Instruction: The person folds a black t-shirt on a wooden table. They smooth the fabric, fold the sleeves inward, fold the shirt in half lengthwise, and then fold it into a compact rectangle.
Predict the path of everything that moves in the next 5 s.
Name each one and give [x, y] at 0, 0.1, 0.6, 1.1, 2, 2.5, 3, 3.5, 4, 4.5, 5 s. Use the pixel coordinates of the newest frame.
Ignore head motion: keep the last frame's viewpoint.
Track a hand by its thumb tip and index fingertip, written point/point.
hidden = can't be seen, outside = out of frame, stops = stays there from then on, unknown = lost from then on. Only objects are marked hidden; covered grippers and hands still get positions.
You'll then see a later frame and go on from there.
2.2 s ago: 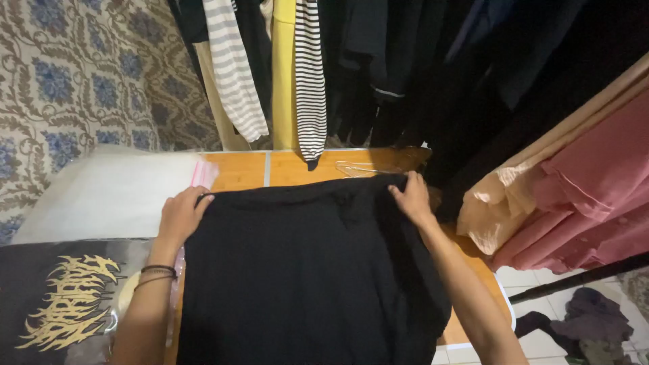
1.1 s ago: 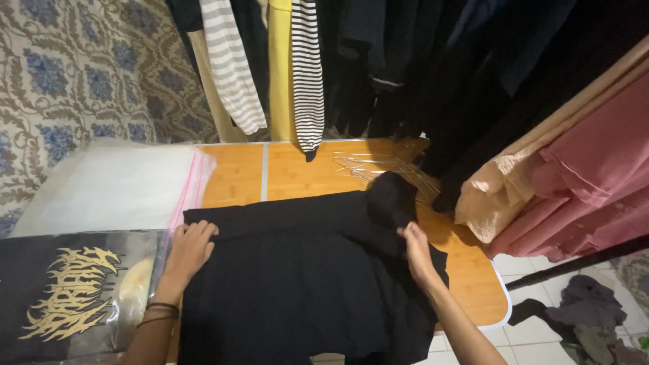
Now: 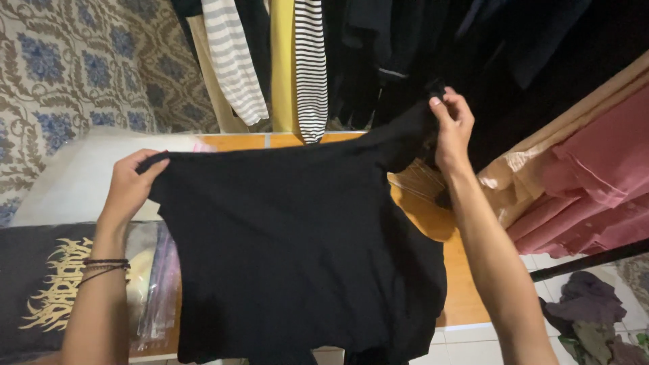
black t-shirt: [299, 253] [299, 248] [299, 220] [298, 224] [292, 214] [291, 268] [294, 297] [296, 239] [299, 237] [303, 236] [301, 224]
left hand: [167, 163]/[167, 162] [165, 154]/[167, 154] [169, 111]/[164, 108] [186, 125]/[178, 120] [123, 118]/[120, 107] [80, 244]/[80, 235] [121, 230]/[112, 215] [195, 156]/[191, 151] [230, 269]/[225, 249] [230, 333]/[229, 306] [222, 304]/[212, 297]
right hand: [436, 101]/[441, 100] [434, 96]/[436, 95] [457, 18]/[466, 21] [401, 62]/[410, 56] [570, 33]/[597, 5] unknown

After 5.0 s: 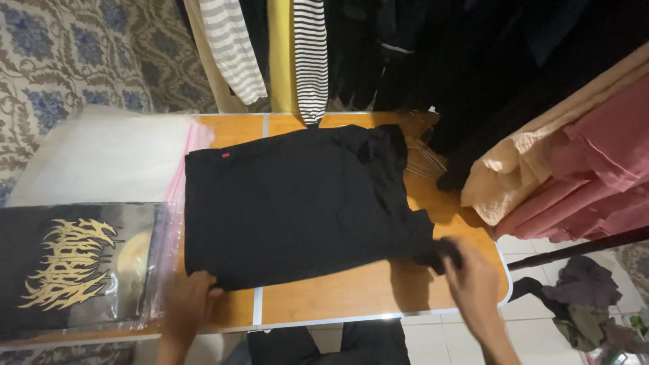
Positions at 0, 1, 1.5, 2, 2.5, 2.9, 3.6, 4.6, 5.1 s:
black t-shirt: [299, 208] [284, 39] [313, 207] [311, 213] [308, 213] [309, 217] [308, 218] [307, 197] [307, 187]
right hand: [445, 254]/[447, 237] [579, 29]/[591, 42] [432, 264]/[436, 261] [436, 318]/[433, 289] [430, 325]/[428, 304] [434, 336]/[440, 315] [420, 342]/[436, 338] [433, 211]/[441, 206] [411, 173]/[424, 155]

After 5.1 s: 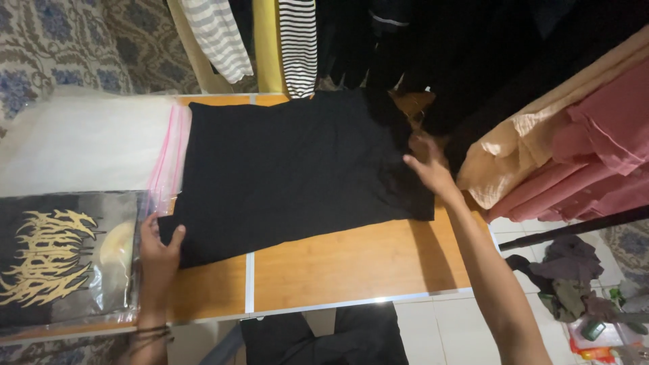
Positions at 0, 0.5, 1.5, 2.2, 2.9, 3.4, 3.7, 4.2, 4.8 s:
left hand: [181, 228]/[158, 214] [225, 251]/[209, 227] [213, 232]/[199, 211] [208, 210]/[197, 206] [212, 200]/[201, 182] [248, 242]/[241, 216] [244, 250]/[236, 225] [209, 249]/[187, 233] [183, 245]/[171, 241]
right hand: [405, 159]/[419, 140] [425, 207]/[431, 207] [429, 221]/[435, 227] [430, 227]/[439, 230] [428, 226]/[437, 229] [333, 237]/[335, 212] [345, 240]/[349, 215] [404, 234]/[418, 215] [423, 220]/[430, 220]

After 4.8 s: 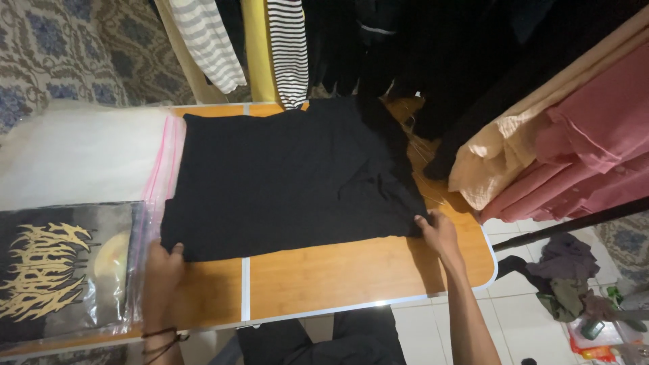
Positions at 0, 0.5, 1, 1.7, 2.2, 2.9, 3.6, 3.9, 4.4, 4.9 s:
black t-shirt: [294, 182] [286, 209] [284, 231] [284, 232] [283, 232] [283, 232] [283, 232] [283, 232] [282, 233] [277, 233]
thin wire hanger: hidden [422, 222] [422, 222] [429, 230] [423, 172] [403, 141] [401, 143] [401, 144] hidden hidden
left hand: [180, 249]/[167, 245] [134, 280]/[132, 276] [137, 310]/[119, 312] [156, 301]/[130, 292] [290, 266]/[275, 241] [317, 265]/[299, 239] [316, 268]/[298, 241] [317, 267]/[299, 239] [360, 228]/[359, 211] [334, 204]/[323, 195]
right hand: [418, 217]/[425, 217] [415, 238]/[421, 236] [421, 282]/[420, 266] [428, 225]/[433, 221] [438, 211]/[443, 212] [436, 159]/[434, 158] [442, 165]/[444, 164] [440, 168]/[441, 165] [414, 197]/[422, 193] [394, 246]/[406, 237]

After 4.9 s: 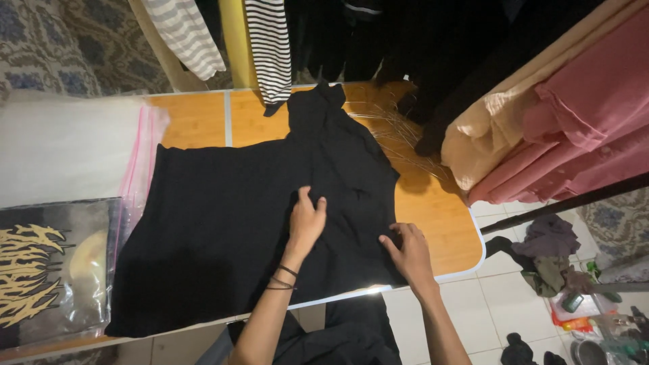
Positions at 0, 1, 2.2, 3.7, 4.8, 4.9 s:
black t-shirt: [264, 228] [263, 227] [261, 227] [265, 228] [286, 224] [286, 224]
left hand: [321, 197]/[310, 188] [354, 167]/[352, 169] [352, 200]/[346, 178] [300, 221]/[296, 204] [173, 252]/[157, 234] [175, 253]/[157, 237]
right hand: [382, 237]/[394, 229] [398, 260]/[411, 261] [400, 236]/[410, 226] [361, 212]/[374, 191] [362, 223]/[370, 197] [363, 223]/[371, 197]

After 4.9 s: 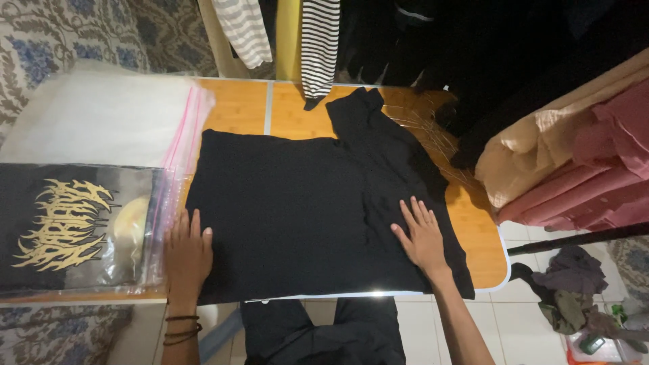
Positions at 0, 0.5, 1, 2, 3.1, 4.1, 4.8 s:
black t-shirt: [316, 216] [316, 211] [312, 212] [310, 212] [308, 205] [310, 202] [312, 196]
left hand: [209, 229]/[194, 211] [207, 212]/[199, 193] [249, 240]/[232, 218] [249, 247]/[227, 221] [274, 247]/[252, 220] [272, 158]/[262, 137] [237, 171]/[223, 152]
right hand: [393, 225]/[403, 201] [392, 222]/[404, 200] [375, 238]/[386, 211] [390, 243]/[402, 213] [381, 250]/[391, 223] [338, 171]/[341, 154] [403, 171]/[406, 156]

